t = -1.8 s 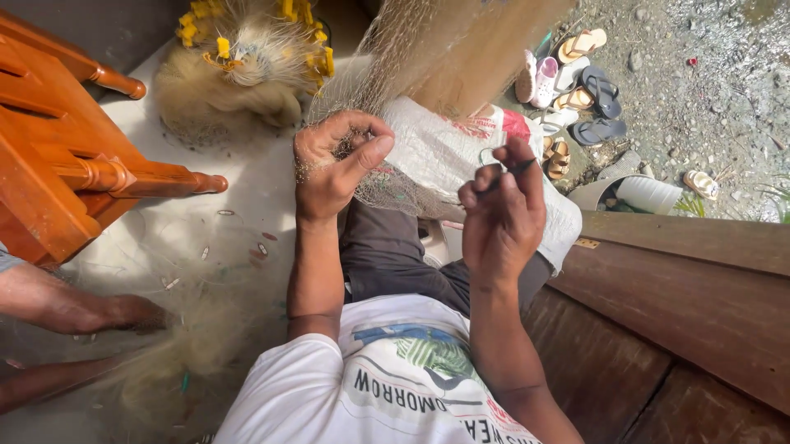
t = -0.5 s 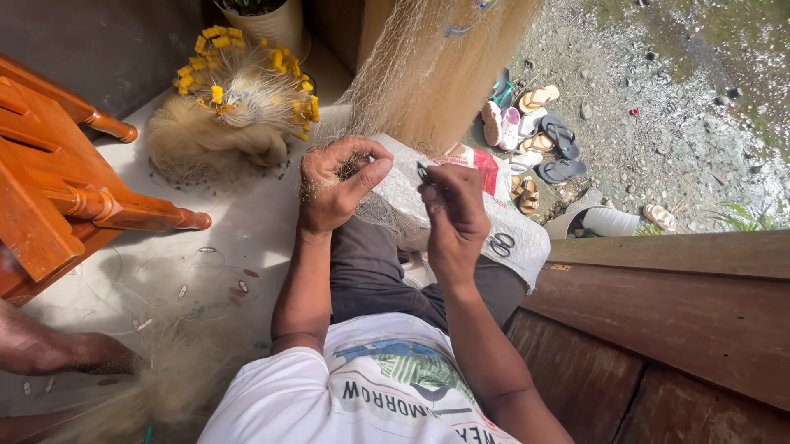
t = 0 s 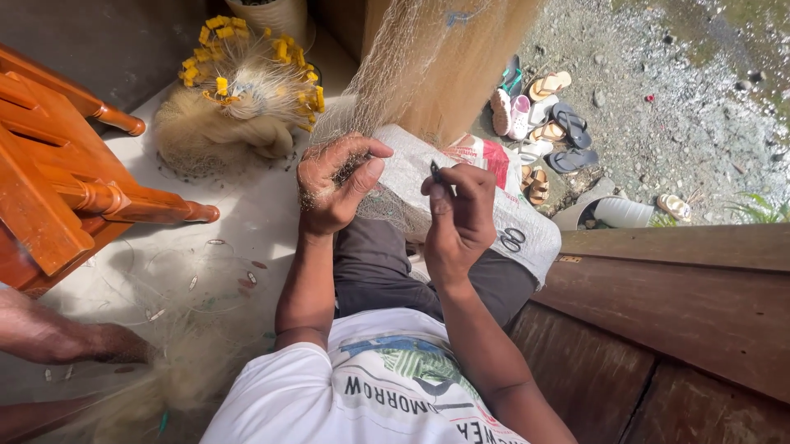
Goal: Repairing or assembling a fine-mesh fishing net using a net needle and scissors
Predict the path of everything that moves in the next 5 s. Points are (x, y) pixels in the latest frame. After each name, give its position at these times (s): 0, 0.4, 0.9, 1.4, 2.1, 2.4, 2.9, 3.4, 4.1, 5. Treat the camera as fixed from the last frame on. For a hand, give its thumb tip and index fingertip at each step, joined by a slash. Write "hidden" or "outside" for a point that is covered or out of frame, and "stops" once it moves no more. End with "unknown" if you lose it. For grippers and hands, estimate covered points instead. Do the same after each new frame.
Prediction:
black net needle: (438, 175) (386, 181) (383, 183) (375, 182) (379, 187) (375, 187) (371, 188) (375, 188) (376, 188) (380, 156)
small black-handled scissors: (507, 238) (507, 238) (502, 237) (500, 236) (506, 231) (434, 175) (413, 167) (413, 169) (413, 171) (514, 228)
fine-mesh beige fishing net: (395, 99) (401, 104) (389, 117) (363, 128) (360, 128) (348, 127) (339, 129) (342, 130) (342, 130) (382, 101)
left hand: (381, 162)/(389, 156) (383, 169)/(396, 156) (378, 162)/(386, 161) (369, 165)/(378, 159) (372, 168)/(383, 167) (367, 168)/(381, 163) (364, 168)/(380, 164) (370, 170)/(385, 166) (372, 170)/(384, 165) (373, 133)/(381, 132)
right hand: (434, 187)/(436, 170) (393, 192)/(395, 174) (497, 225)/(497, 218) (508, 243)/(506, 231) (501, 249)/(511, 213) (428, 182)/(439, 163) (417, 170)/(418, 160) (418, 174)/(417, 164) (419, 173)/(415, 166) (509, 229)/(518, 219)

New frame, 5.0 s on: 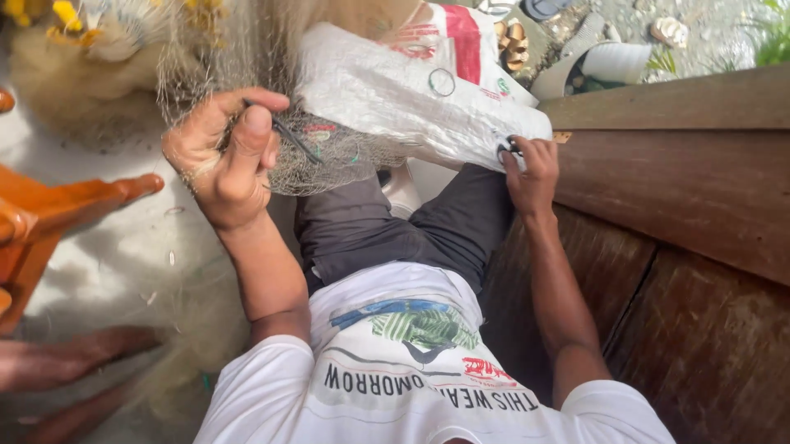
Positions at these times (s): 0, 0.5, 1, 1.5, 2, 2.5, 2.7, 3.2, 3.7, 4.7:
black net needle: (286, 133) (320, 145) (342, 141) (469, 129) (372, 88) (379, 85) (380, 86) (379, 133) (416, 100) (363, 109)
small black-handled scissors: (507, 150) (498, 164) stops
fine-mesh beige fishing net: (259, 62) (273, 70) (292, 56) (282, 42) (284, 48) (290, 62) (292, 66) (286, 53) (319, 31) (294, 38)
left hand: (262, 110)/(279, 101) (303, 114)/(320, 102) (305, 115)/(323, 103) (281, 106)/(290, 88) (266, 104)/(285, 78) (224, 93)/(249, 105) (220, 97)/(246, 100) (250, 119)/(225, 112) (246, 125)/(217, 115) (218, 137)/(186, 134)
right hand: (503, 152)/(511, 137) (490, 157)/(493, 149) (352, 156)/(348, 126) (446, 146)/(441, 130) (325, 97)/(327, 96) (342, 91)/(340, 92) (341, 93)/(340, 89) (317, 136)/(310, 67) (341, 52)/(395, 13) (328, 84)/(340, 79)

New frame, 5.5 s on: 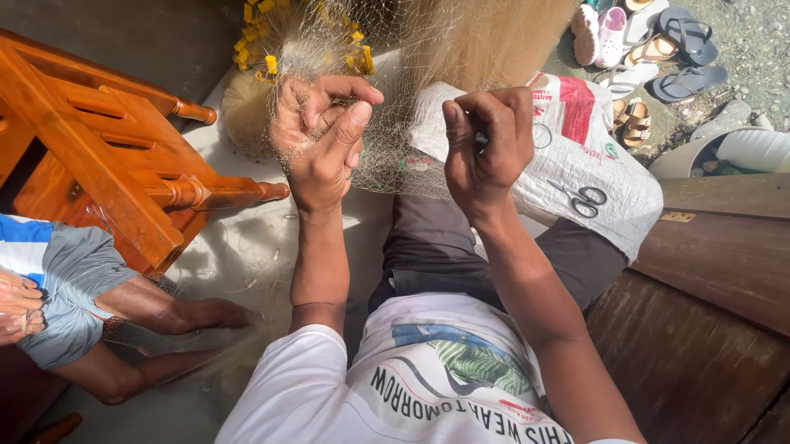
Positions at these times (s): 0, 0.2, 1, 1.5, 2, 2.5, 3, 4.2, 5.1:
black net needle: (479, 136) (489, 132) (493, 133) (521, 127) (573, 131) (426, 138) (450, 121) (420, 114) (399, 114)
fine-mesh beige fishing net: (401, 72) (403, 71) (406, 72) (397, 74) (384, 81) (394, 79) (384, 80) (349, 113) (346, 113)
left hand: (363, 113)/(316, 121) (370, 121)/(322, 123) (379, 123)/(332, 127) (376, 121)/(329, 126) (362, 108)/(321, 130) (386, 134)/(334, 143) (388, 137)/(341, 154) (410, 158)/(362, 175) (399, 149)/(356, 167)
right hand: (449, 99)/(458, 101) (456, 97)/(468, 98) (456, 99)/(469, 101) (491, 106)/(512, 80) (611, 109)/(594, 96) (414, 158)/(392, 148) (452, 127)/(426, 109) (426, 102)/(411, 73) (383, 117)/(380, 88)

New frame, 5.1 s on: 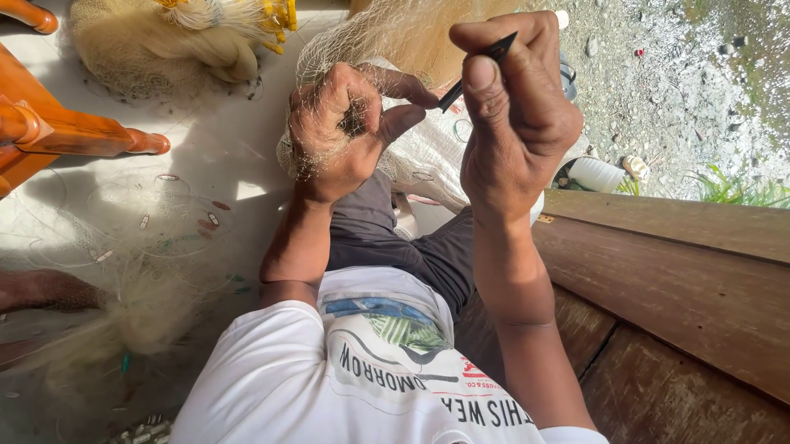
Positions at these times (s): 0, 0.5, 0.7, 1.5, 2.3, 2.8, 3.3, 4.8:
black net needle: (476, 72) (492, 92) (537, 112) (477, 131) (475, 117) (470, 122) (456, 129) (420, 94)
fine-mesh beige fishing net: (377, 52) (369, 51) (366, 47) (361, 48) (369, 46) (370, 50) (373, 52) (354, 51)
left hand: (425, 112)/(374, 120) (412, 102)/(362, 113) (403, 99)/(359, 107) (389, 82)/(359, 89) (407, 100)/(362, 111) (411, 99)/(369, 115) (409, 93)/(373, 100) (398, 107)/(349, 109)
right hand: (467, 69)/(453, 34) (492, 99)/(473, 73) (522, 123)/(524, 105) (430, 106)/(434, 108) (423, 109)/(427, 118) (417, 99)/(423, 105) (414, 104)/(421, 100) (405, 99)/(401, 81)

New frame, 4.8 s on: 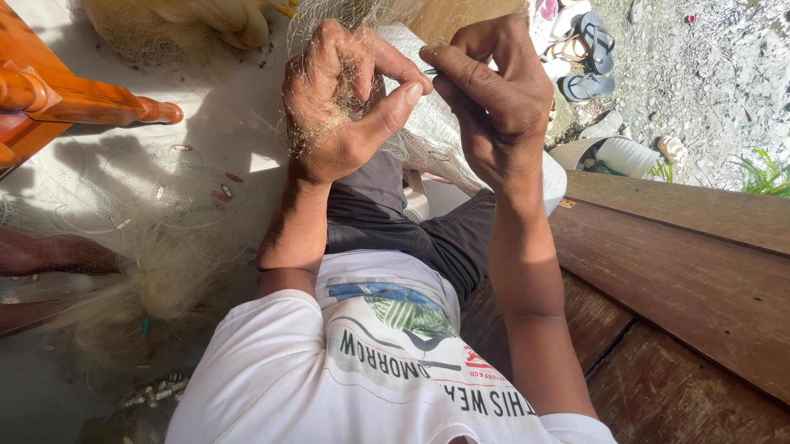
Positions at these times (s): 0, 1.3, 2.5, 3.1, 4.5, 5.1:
black net needle: (442, 74) (420, 144) (442, 105) (438, 98) hidden (461, 97)
fine-mesh beige fishing net: (370, 22) (379, 18) (380, 20) (373, 23) (352, 39) (346, 39)
left hand: (417, 89)/(363, 90) (407, 88)/(352, 79) (420, 86)/(377, 96) (422, 92)/(378, 100) (416, 85)/(384, 87) (417, 96)/(383, 94)
right hand: (425, 79)/(422, 59) (435, 154)/(456, 141) (447, 121)/(445, 95) (442, 112)/(445, 88) (554, 164)/(552, 124) (441, 76)/(447, 78)

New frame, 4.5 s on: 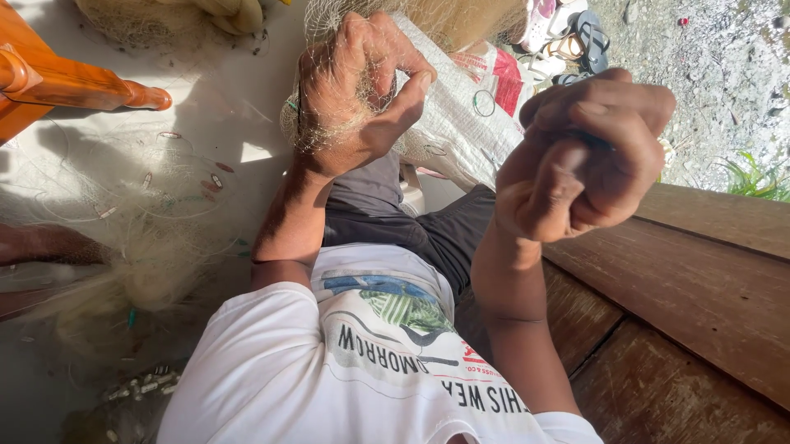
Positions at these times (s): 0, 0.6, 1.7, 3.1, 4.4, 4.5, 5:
black net needle: hidden (469, 88) (480, 95) (534, 110) (560, 100) (570, 107) (591, 134)
fine-mesh beige fishing net: (358, 25) (350, 26) (349, 31) (355, 55) (408, 19) (408, 8) (503, 5)
left hand: (422, 75)/(390, 76) (423, 86)/(389, 84) (417, 84)/(381, 83) (415, 73)/(384, 68) (350, 55)/(360, 69) (338, 57)/(342, 76) (303, 122)/(288, 133)
right hand: (568, 159)/(566, 117) (449, 66)/(456, 68) (457, 69)/(467, 76) (495, 102)/(495, 100) (521, 101)/(516, 104) (536, 113)/(529, 115) (561, 134)/(554, 141)

